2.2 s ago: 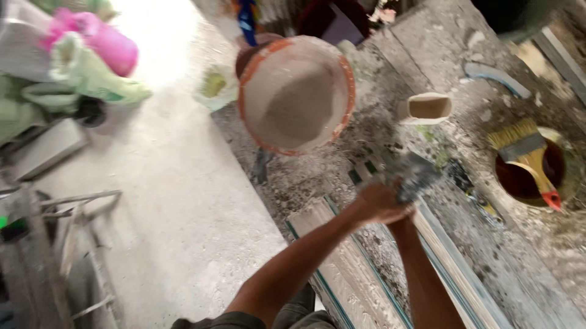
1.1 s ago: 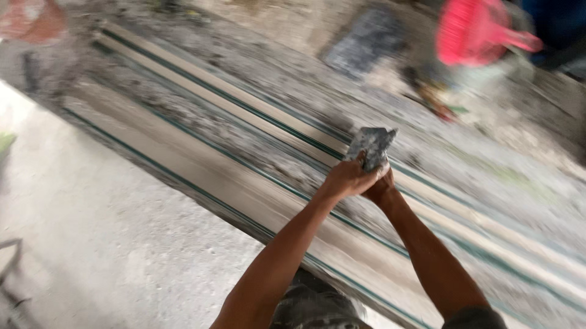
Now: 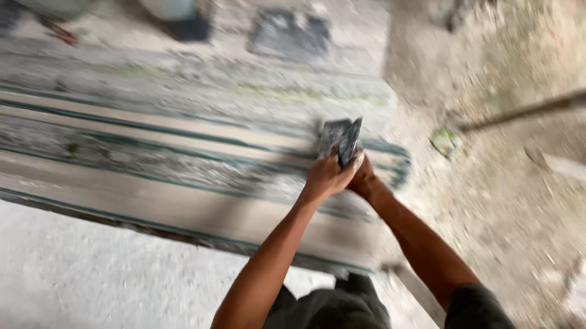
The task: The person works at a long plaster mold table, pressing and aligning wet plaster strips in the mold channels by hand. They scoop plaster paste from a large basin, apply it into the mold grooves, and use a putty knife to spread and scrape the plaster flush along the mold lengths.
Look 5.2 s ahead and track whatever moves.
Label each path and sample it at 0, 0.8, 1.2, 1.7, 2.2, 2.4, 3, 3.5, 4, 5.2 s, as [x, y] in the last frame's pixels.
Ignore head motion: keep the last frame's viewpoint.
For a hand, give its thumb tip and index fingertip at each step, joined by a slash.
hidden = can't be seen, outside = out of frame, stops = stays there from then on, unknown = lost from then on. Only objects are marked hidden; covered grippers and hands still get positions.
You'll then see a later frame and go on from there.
dark plaster-smeared scraper plate: [340, 141] [426, 187] [394, 143] [409, 169] [365, 138] [290, 176] [132, 236] outside outside outside
left hand: [362, 152]/[337, 143] [402, 186]/[404, 184] [383, 159]/[384, 163] [379, 177]/[383, 175] [340, 156]/[343, 149] [269, 197]/[273, 187] [116, 260]/[132, 254] outside outside outside
right hand: [333, 169]/[327, 144] [479, 178]/[454, 177] [506, 196]/[464, 198] [564, 194]/[513, 127] [438, 206]/[428, 206] [434, 260]/[443, 256] [173, 226]/[170, 213] outside/[1, 199] outside outside

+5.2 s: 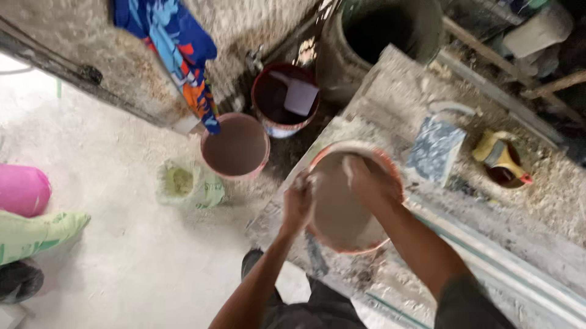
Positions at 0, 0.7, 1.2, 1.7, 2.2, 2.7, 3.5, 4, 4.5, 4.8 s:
orange plaster bucket: [353, 197] [338, 185] [344, 189] [342, 183] [340, 187] [343, 184] [346, 186] [349, 185] [350, 184] [350, 189]
left hand: [311, 174]/[308, 170] [313, 174]/[313, 162] [314, 175]/[313, 170] [311, 172]/[312, 164] [304, 174]/[305, 164] [306, 173]/[308, 167] [314, 172]/[314, 163] [316, 164]/[322, 160] [317, 161]/[323, 165] [312, 162]/[315, 182]
right hand: [328, 170]/[343, 170] [310, 198]/[325, 202] [308, 190]/[322, 195] [311, 204]/[325, 208] [323, 197]/[335, 204] [329, 185]/[342, 193] [324, 214]/[337, 217] [315, 219]/[327, 216] [308, 203]/[322, 207] [318, 172]/[330, 176]

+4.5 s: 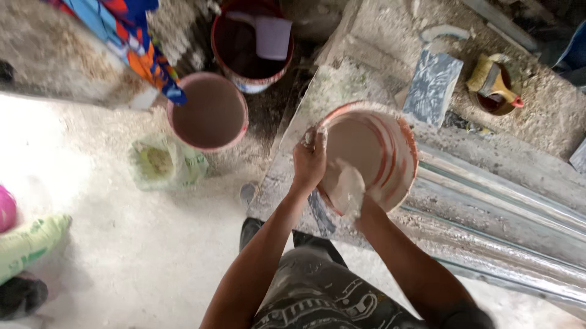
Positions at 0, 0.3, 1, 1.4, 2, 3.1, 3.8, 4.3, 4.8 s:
orange plaster bucket: [366, 159] [361, 161] [364, 165] [355, 154] [351, 167] [386, 190] [527, 244] outside outside
left hand: [319, 133]/[324, 134] [312, 133]/[317, 153] [319, 135]/[324, 141] [310, 121]/[305, 127] [332, 167]/[324, 164] [391, 213]/[385, 213] [543, 266]/[541, 263] outside outside
right hand: [316, 177]/[330, 177] [321, 145]/[333, 145] [320, 182]/[332, 182] [355, 137]/[366, 138] [369, 169]/[371, 169] [391, 181]/[392, 178] [524, 232]/[520, 227] outside outside

